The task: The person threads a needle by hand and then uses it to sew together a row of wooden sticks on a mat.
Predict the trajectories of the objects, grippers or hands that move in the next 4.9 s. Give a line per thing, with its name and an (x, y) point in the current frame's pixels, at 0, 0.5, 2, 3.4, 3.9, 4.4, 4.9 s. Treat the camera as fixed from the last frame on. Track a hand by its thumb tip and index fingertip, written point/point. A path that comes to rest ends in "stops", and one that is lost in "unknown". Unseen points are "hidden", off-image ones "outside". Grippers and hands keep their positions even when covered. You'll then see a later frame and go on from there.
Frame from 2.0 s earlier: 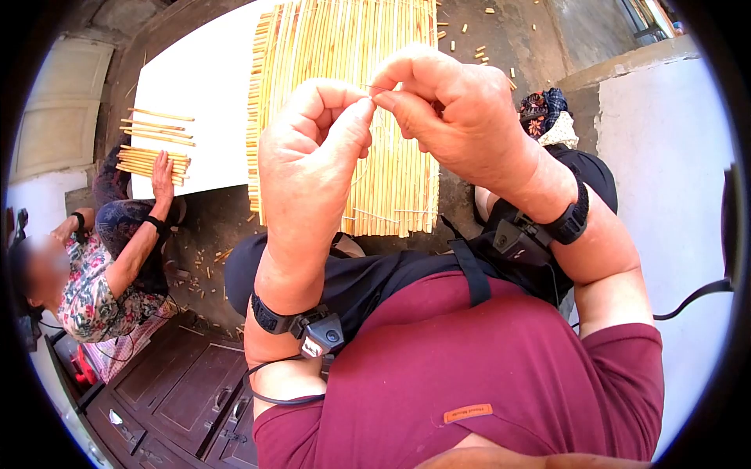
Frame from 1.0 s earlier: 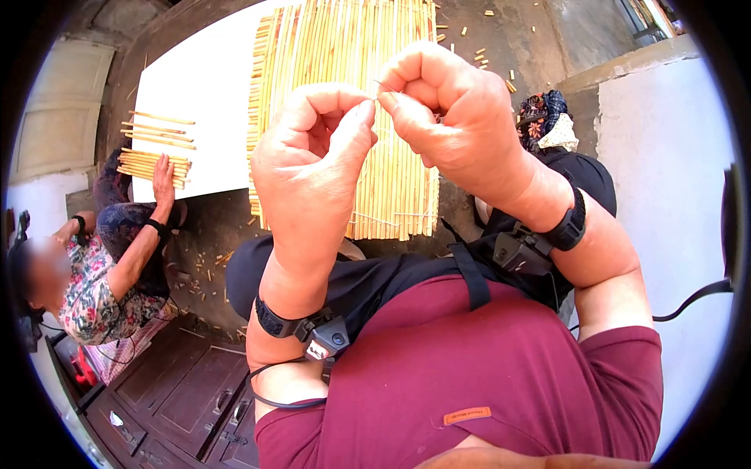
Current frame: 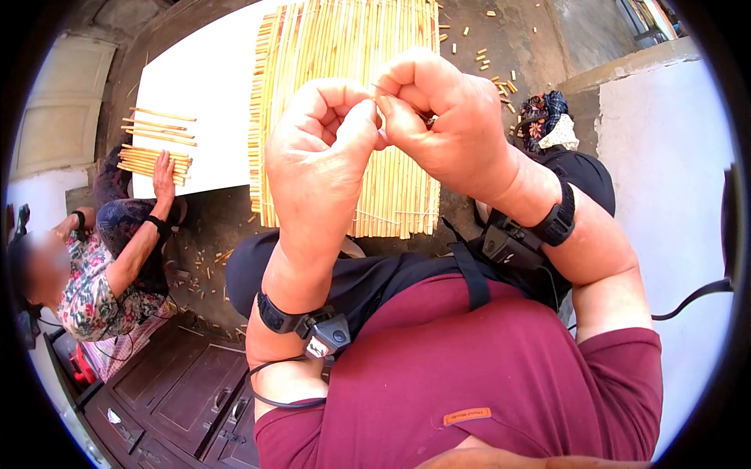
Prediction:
metal sewing needle: (378, 88) (379, 78) (374, 102) (381, 83) (375, 84) (381, 74) (370, 98)
white thread: (363, 188) (360, 177) (357, 183) (367, 157) (369, 151) (358, 152) (355, 150)
left hand: (369, 101)/(370, 94) (362, 99)/(367, 93) (363, 111)/(363, 103) (368, 101)/(369, 94) (363, 105)/(366, 96) (351, 98)/(358, 88) (342, 96)/(350, 88)
right hand: (382, 98)/(389, 91) (382, 87)/(378, 85) (380, 106)/(387, 97) (378, 89)/(380, 95) (382, 86)/(382, 87) (397, 81)/(380, 75) (391, 94)/(372, 88)

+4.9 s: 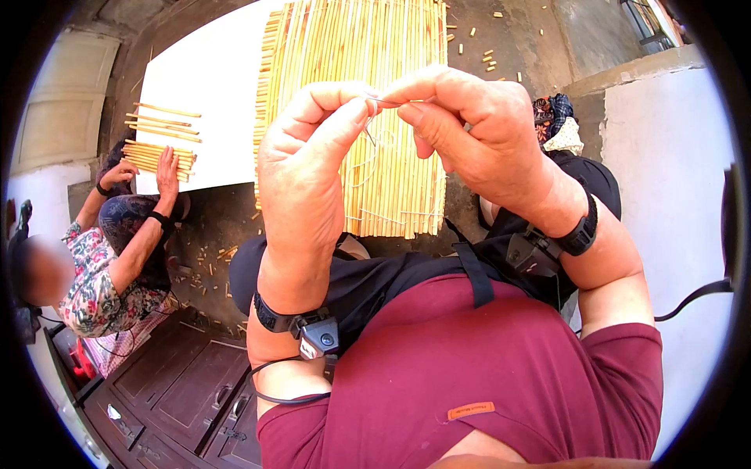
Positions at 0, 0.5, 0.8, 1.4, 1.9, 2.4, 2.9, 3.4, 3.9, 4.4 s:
metal sewing needle: (385, 102) (386, 103) (387, 107) (389, 108) (379, 92) (398, 74) (398, 88) (397, 72) (381, 83) (382, 94)
white thread: (368, 155) (371, 156) (374, 154) (377, 155) (383, 164) (382, 154) (382, 160) (373, 172) (364, 174) (371, 158)
left hand: (357, 100)/(365, 92) (359, 105)/(366, 96) (358, 107)/(364, 95) (365, 110)/(366, 96) (382, 110)/(378, 98) (374, 109)/(370, 102) (373, 111)/(370, 102) (374, 111)/(391, 105) (365, 109)/(375, 108) (362, 103)/(359, 97)
right hand: (406, 100)/(386, 93) (408, 109)/(394, 100) (414, 105)/(387, 94) (415, 105)/(389, 96) (396, 97)/(379, 110) (406, 85)/(397, 103) (395, 93)/(390, 110) (402, 80)/(397, 77) (394, 86)/(381, 84) (397, 104)/(393, 93)

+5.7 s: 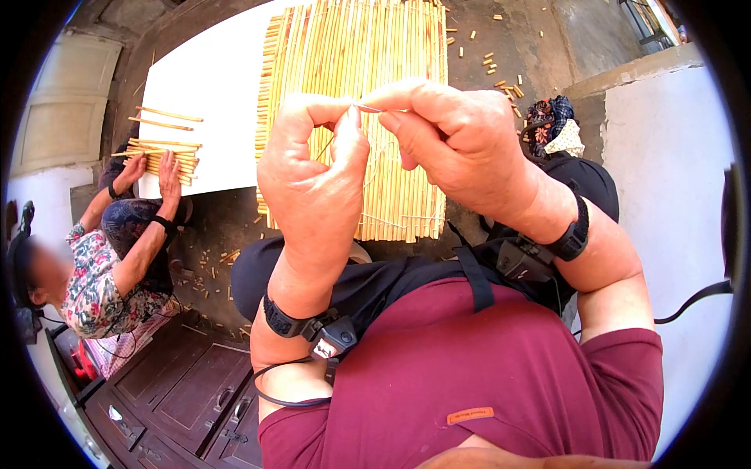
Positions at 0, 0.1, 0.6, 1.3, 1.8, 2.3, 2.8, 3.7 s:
left hand: (352, 115)/(345, 115) (353, 113)/(347, 116) (352, 114)/(348, 116) (352, 112)/(347, 115) (340, 106)/(335, 104) (342, 108)/(335, 107) (345, 106)/(341, 105) (352, 106)/(345, 107)
right hand: (392, 114)/(383, 106) (390, 108)/(371, 100) (394, 113)/(384, 105) (390, 108)/(372, 95) (394, 104)/(381, 96) (383, 111)/(365, 99) (385, 107)/(367, 95) (385, 106)/(379, 99)

